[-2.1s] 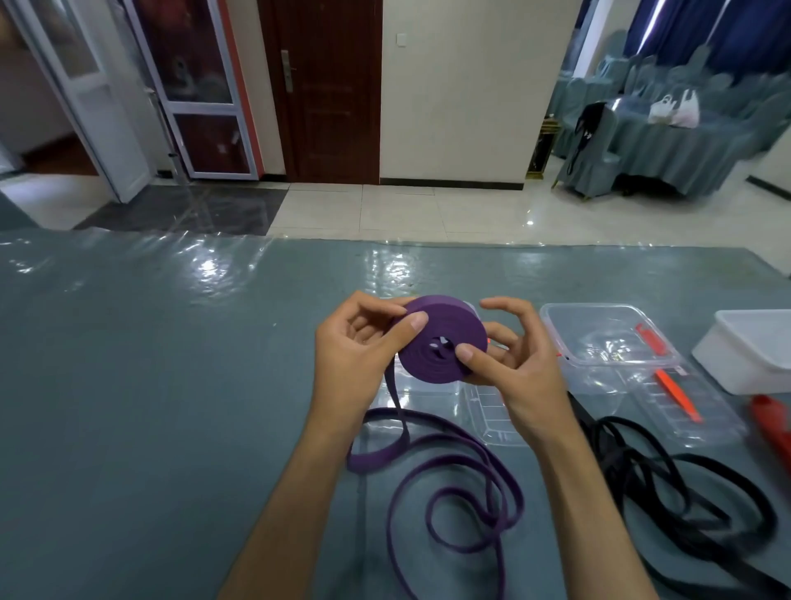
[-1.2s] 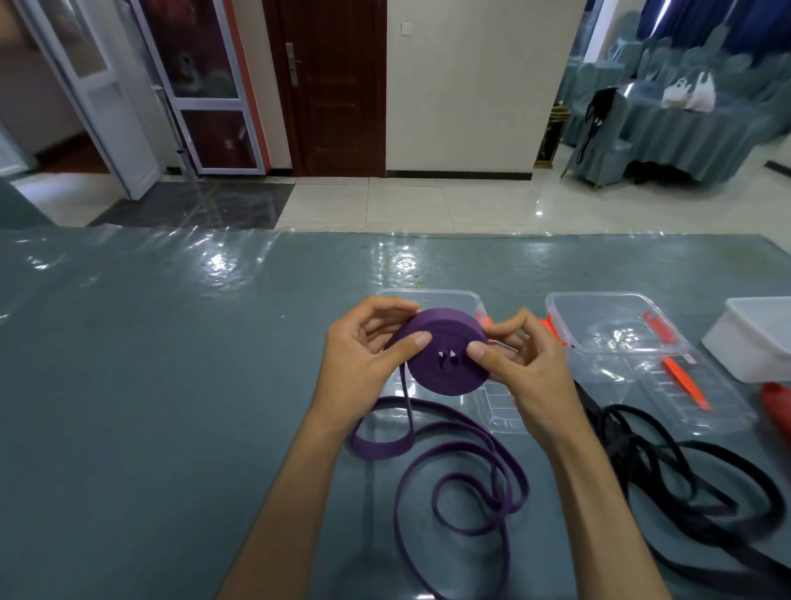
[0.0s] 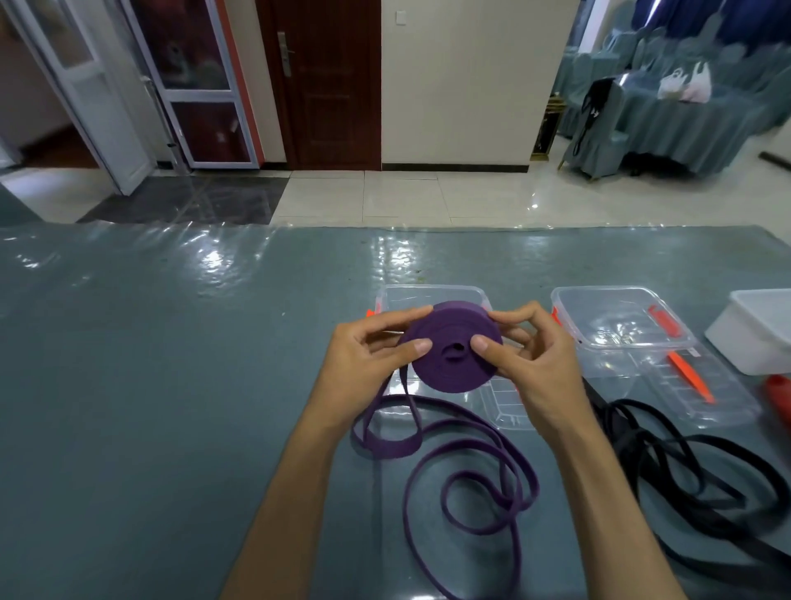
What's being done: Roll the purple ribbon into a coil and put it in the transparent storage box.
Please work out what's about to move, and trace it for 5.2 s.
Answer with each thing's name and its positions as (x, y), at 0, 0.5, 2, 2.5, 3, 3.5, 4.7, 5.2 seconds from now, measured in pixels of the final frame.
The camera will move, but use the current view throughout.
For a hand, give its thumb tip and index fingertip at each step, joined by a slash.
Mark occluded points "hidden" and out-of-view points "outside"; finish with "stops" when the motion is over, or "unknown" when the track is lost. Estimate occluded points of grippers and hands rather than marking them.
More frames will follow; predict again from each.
purple ribbon: (451, 350) (437, 338) (434, 318) (453, 340) (456, 313) (440, 302) (430, 339) (428, 333)
left hand: (430, 344)/(429, 308) (415, 320)/(406, 299) (406, 312)/(395, 297) (421, 329)/(401, 319) (426, 315)/(411, 303) (422, 298)/(413, 288) (417, 333)/(412, 337) (414, 331)/(422, 326)
right hand: (472, 336)/(492, 325) (461, 314)/(482, 317) (443, 292)/(445, 278) (468, 323)/(468, 298) (472, 300)/(481, 284) (452, 301)/(462, 298) (445, 333)/(447, 336) (483, 355)/(475, 350)

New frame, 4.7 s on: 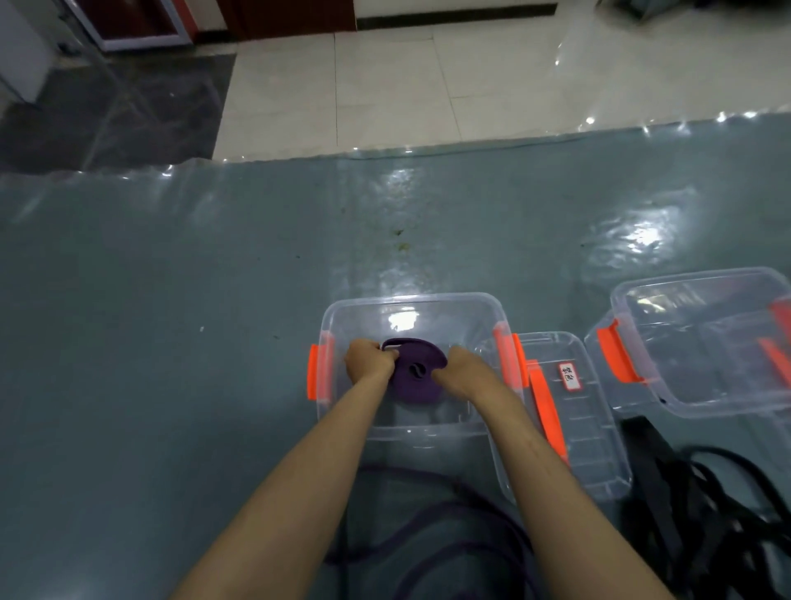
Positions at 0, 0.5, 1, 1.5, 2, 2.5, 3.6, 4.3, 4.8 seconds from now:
purple ribbon: (417, 370) (413, 424) stops
purple ribbon: (445, 532) (445, 532) (454, 551) (457, 568) outside outside (455, 540) (419, 520) (372, 556)
left hand: (396, 355)/(390, 360) (376, 444)/(389, 435) (319, 570)/(318, 520) (331, 598)/(318, 581) outside outside (394, 590)/(370, 548) outside outside
right hand: (437, 372)/(441, 368) (501, 485)/(487, 476) outside outside outside outside (415, 541)/(391, 566) outside outside

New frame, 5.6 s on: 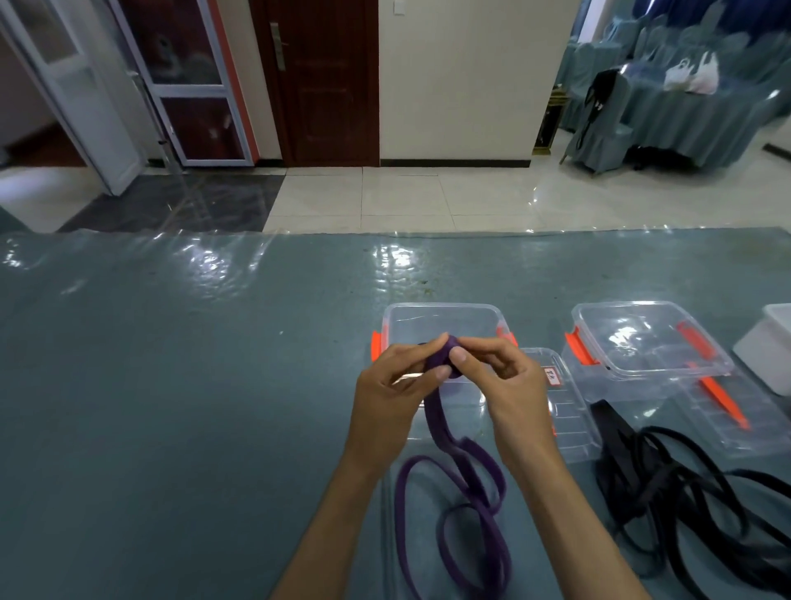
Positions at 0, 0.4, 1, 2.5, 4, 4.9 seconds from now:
purple ribbon: (438, 418) (436, 393) (468, 396) (488, 414) (482, 341) (482, 316)
left hand: (442, 370)/(439, 333) (449, 325)/(431, 310) (487, 308)/(475, 293) (493, 334)/(484, 315) (466, 316)/(461, 298) (455, 314)/(451, 285)
right hand: (454, 352)/(457, 342) (463, 297)/(465, 284) (521, 295)/(527, 283) (527, 341)/(533, 314) (500, 321)/(518, 323) (506, 306)/(513, 298)

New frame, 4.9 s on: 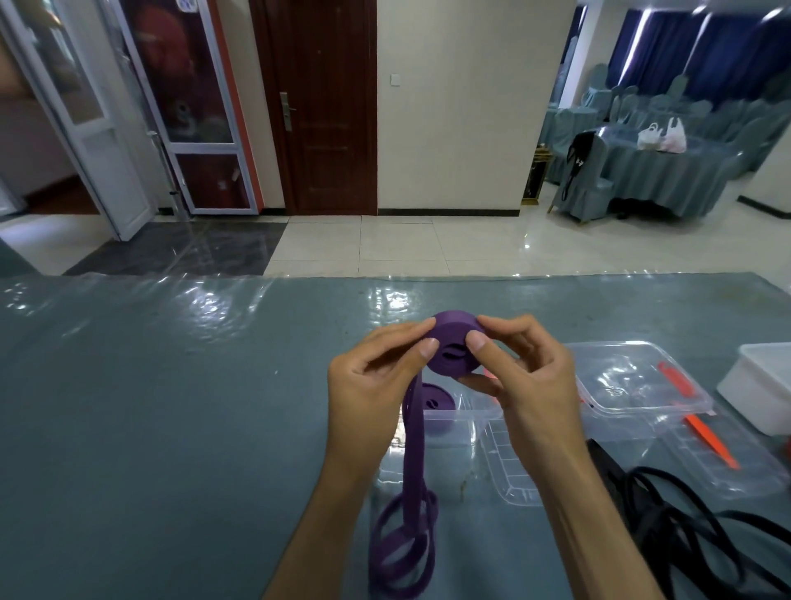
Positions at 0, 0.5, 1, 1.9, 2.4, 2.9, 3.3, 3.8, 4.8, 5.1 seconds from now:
purple ribbon: (451, 348) (446, 348) (446, 350) (442, 373) (453, 375) (464, 363) (460, 360) (463, 351) (465, 370) (471, 367)
left hand: (429, 346)/(425, 321) (435, 333)/(417, 319) (418, 342)/(418, 318) (432, 347)/(427, 335) (437, 359)/(434, 336) (441, 357)/(440, 322) (438, 356)/(433, 316) (440, 338)/(430, 313) (440, 357)/(432, 327) (445, 360)/(439, 327)
right hand: (470, 338)/(478, 332) (459, 330)/(482, 337) (469, 327)/(477, 308) (464, 360)/(470, 344) (473, 350)/(479, 332) (484, 350)/(495, 333) (489, 343)/(491, 329) (493, 330)/(505, 328) (492, 349)/(503, 341) (496, 339)/(508, 329)

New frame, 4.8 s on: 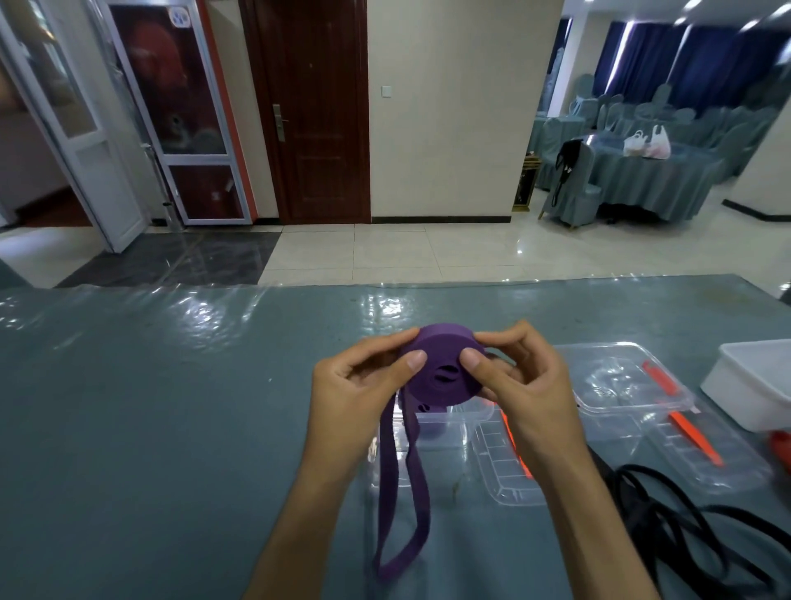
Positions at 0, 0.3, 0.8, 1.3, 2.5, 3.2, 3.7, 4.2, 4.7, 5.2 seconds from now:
purple ribbon: (444, 369) (449, 365) (436, 369) (439, 373) (444, 384) (431, 390) (428, 390) (427, 392) (446, 403) (474, 409)
left hand: (421, 356)/(414, 328) (425, 360)/(420, 329) (420, 352)/(402, 321) (418, 353)/(406, 343) (425, 367)/(411, 345) (412, 369)/(401, 344) (404, 379)/(404, 349) (401, 387)/(398, 357) (356, 449)/(352, 419) (405, 528)/(393, 511)
right hand: (467, 348)/(479, 340) (472, 338)/(484, 330) (460, 352)/(484, 358) (456, 343)/(470, 335) (458, 371)/(461, 323) (451, 361)/(455, 340) (446, 372)/(446, 335) (445, 380)/(450, 345) (466, 391)/(482, 356) (493, 413)/(515, 381)

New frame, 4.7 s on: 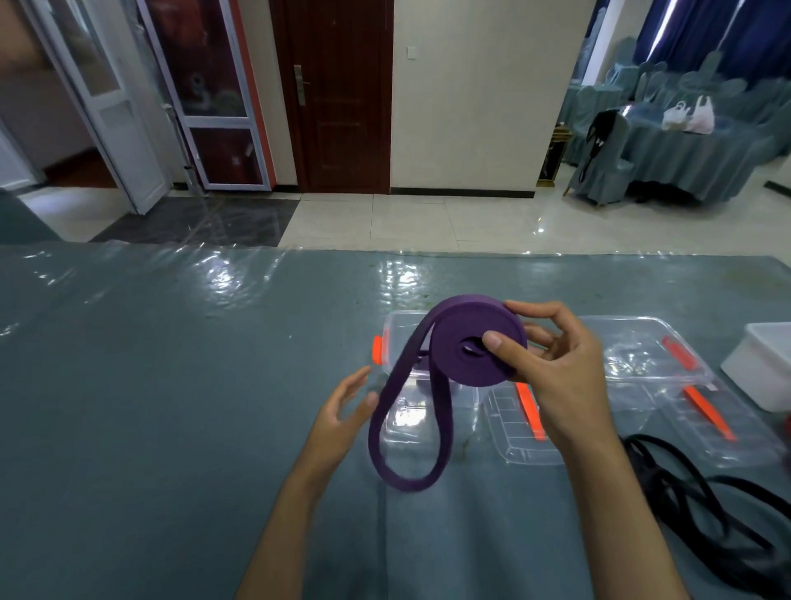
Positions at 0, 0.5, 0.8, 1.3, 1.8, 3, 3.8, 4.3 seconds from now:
purple ribbon: (470, 345) (492, 362) (537, 357) (522, 346) (473, 342) (459, 348) (485, 375) (490, 355)
left hand: (378, 391)/(373, 367) (418, 473)/(406, 459) (384, 460)/(392, 463) (318, 430)/(346, 439) (394, 355)/(397, 361) (446, 350)/(435, 330) (457, 373)/(449, 338) (465, 331)/(458, 312)
right hand: (490, 332)/(507, 303) (515, 354)/(539, 326) (560, 347)/(586, 327) (541, 337)/(565, 319) (479, 339)/(489, 308) (479, 328)/(481, 316) (517, 365)/(498, 346) (511, 362)/(500, 344)

